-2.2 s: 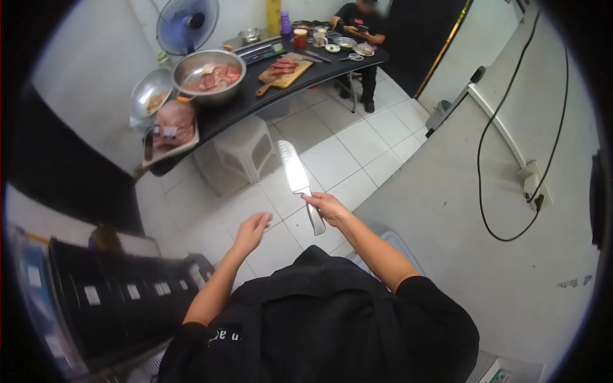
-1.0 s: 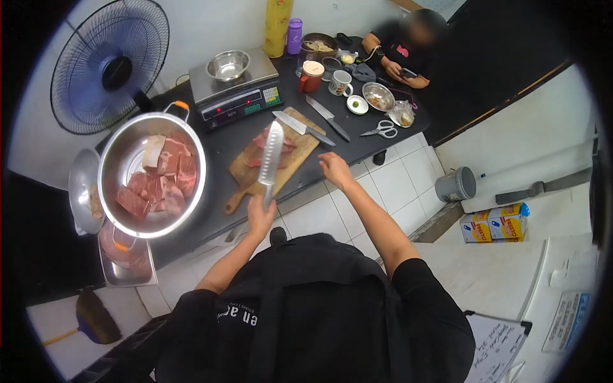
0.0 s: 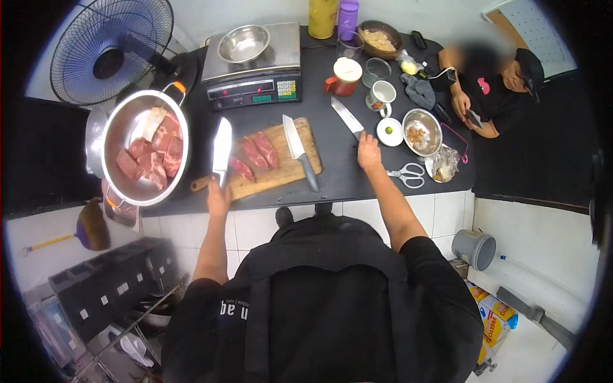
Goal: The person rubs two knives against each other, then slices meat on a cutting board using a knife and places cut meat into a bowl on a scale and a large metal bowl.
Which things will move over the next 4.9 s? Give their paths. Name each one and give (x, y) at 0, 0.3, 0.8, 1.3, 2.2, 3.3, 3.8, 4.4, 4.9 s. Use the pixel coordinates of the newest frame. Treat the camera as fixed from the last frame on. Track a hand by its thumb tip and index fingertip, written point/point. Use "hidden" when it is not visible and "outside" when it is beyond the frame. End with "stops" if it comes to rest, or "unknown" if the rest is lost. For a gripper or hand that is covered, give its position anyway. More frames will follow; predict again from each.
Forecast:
all-steel santoku knife: (221, 155) (227, 151) (300, 140) (290, 140) (284, 159) stops
gray-handled knife with angled tip: (299, 151) (298, 149) (333, 145) stops
dark-handled pointed chef's knife: (352, 124) (358, 134) (358, 134) (359, 133) (299, 190) (301, 133) (297, 141) (299, 186) (317, 165)
left hand: (227, 186)/(213, 176) (238, 187)/(227, 182) (298, 171)/(289, 163) (288, 169)/(279, 159) (271, 181)/(263, 173) stops
right hand: (361, 144)/(364, 133) (308, 174)/(315, 162) (344, 169)/(349, 156) (363, 142)/(364, 151) (308, 201)/(315, 217) (305, 143)/(317, 152) (303, 151)/(315, 157) (307, 193)/(315, 200) (325, 187)/(324, 174)

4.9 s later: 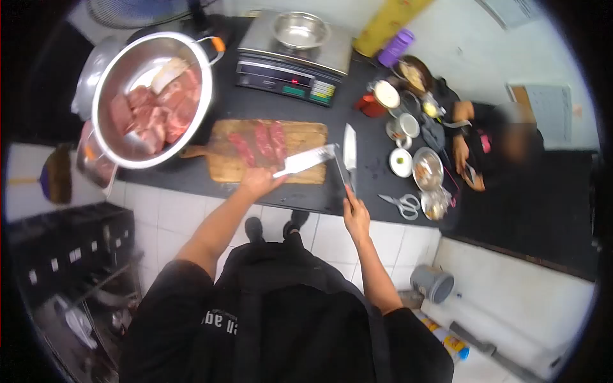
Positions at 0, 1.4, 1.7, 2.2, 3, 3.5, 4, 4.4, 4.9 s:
dark-handled pointed chef's knife: (344, 177) (297, 159) (323, 170) (295, 153) (318, 193) (321, 195) (323, 194) (317, 200) (316, 193)
right hand: (343, 200)/(343, 187) (298, 175)/(301, 159) (324, 191)/(329, 177) (301, 175)/(300, 162) (326, 197)/(322, 209) (325, 204)/(323, 221) (327, 203)/(329, 216) (322, 209)/(323, 223) (322, 199)/(324, 211)

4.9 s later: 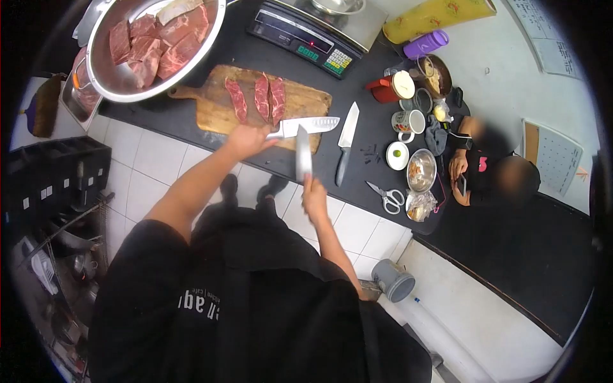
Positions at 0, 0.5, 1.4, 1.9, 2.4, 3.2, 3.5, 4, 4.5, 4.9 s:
dark-handled pointed chef's knife: (304, 164) (312, 147) (316, 151) (329, 133) (315, 145) (330, 157) (325, 125) (314, 121) (347, 130) (346, 122)
right hand: (309, 171)/(308, 184) (315, 155)/(312, 169) (320, 159)/(317, 171) (332, 142)/(329, 152) (313, 168)/(318, 154) (328, 171)/(330, 160) (329, 144)/(329, 134) (315, 138)/(309, 138) (345, 137)/(342, 149) (344, 133)/(342, 143)

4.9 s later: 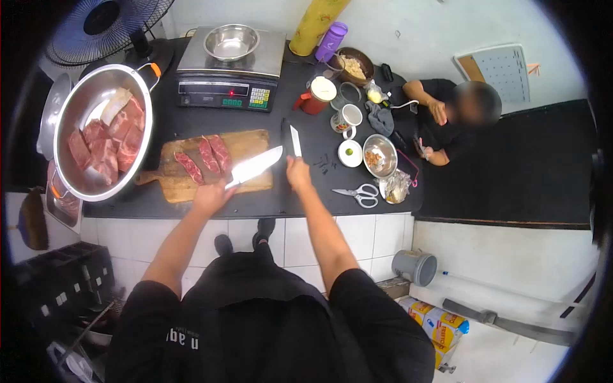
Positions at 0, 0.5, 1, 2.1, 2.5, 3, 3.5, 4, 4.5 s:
gray-handled knife with angled tip: (297, 147) (297, 147) (297, 147) (275, 182) (279, 197) (286, 184) (287, 165) (288, 155) (290, 157)
dark-handled pointed chef's knife: (287, 146) (286, 147) (314, 143) (323, 150) stops
right hand: (288, 157)/(292, 166) (287, 159)/(291, 167) (314, 154)/(321, 149) (280, 193)/(284, 202) (281, 213)/(284, 223) (285, 197)/(289, 205) (287, 176)/(290, 186) (290, 163)/(293, 174) (294, 165)/(297, 164)

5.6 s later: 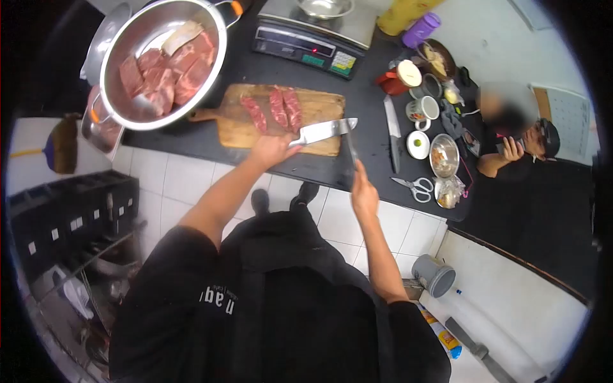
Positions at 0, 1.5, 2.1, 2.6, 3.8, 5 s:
all-steel santoku knife: (317, 132) (317, 133) (325, 131) (319, 132) (373, 137) (369, 138)
gray-handled knife with angled tip: (352, 151) (335, 139) (310, 125) (324, 119) (382, 168) (384, 181)
left hand: (297, 146)/(287, 136) (298, 147)/(291, 137) (299, 148)/(289, 137) (299, 149)/(291, 137) (357, 166)/(358, 150) (293, 257)/(302, 249)
right hand: (353, 174)/(356, 158) (336, 166)/(341, 151) (317, 141)/(317, 127) (327, 132)/(328, 129) (385, 180)/(381, 191) (374, 203)/(374, 207)

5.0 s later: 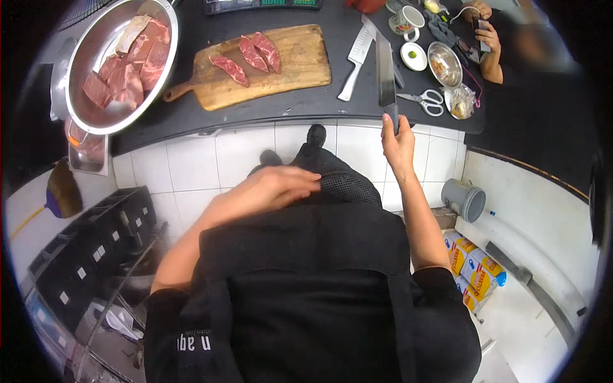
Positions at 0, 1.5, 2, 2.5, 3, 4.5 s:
gray-handled knife with angled tip: (388, 91) (347, 108) (365, 101) (376, 106) (395, 118) (470, 110)
left hand: (306, 194)/(315, 183) (248, 186)/(259, 174) unknown
right hand: (384, 117)/(385, 123) (353, 147)/(360, 149) (364, 143)/(363, 145) (373, 152)/(371, 152) (388, 161)/(385, 160) (466, 137)/(459, 141)

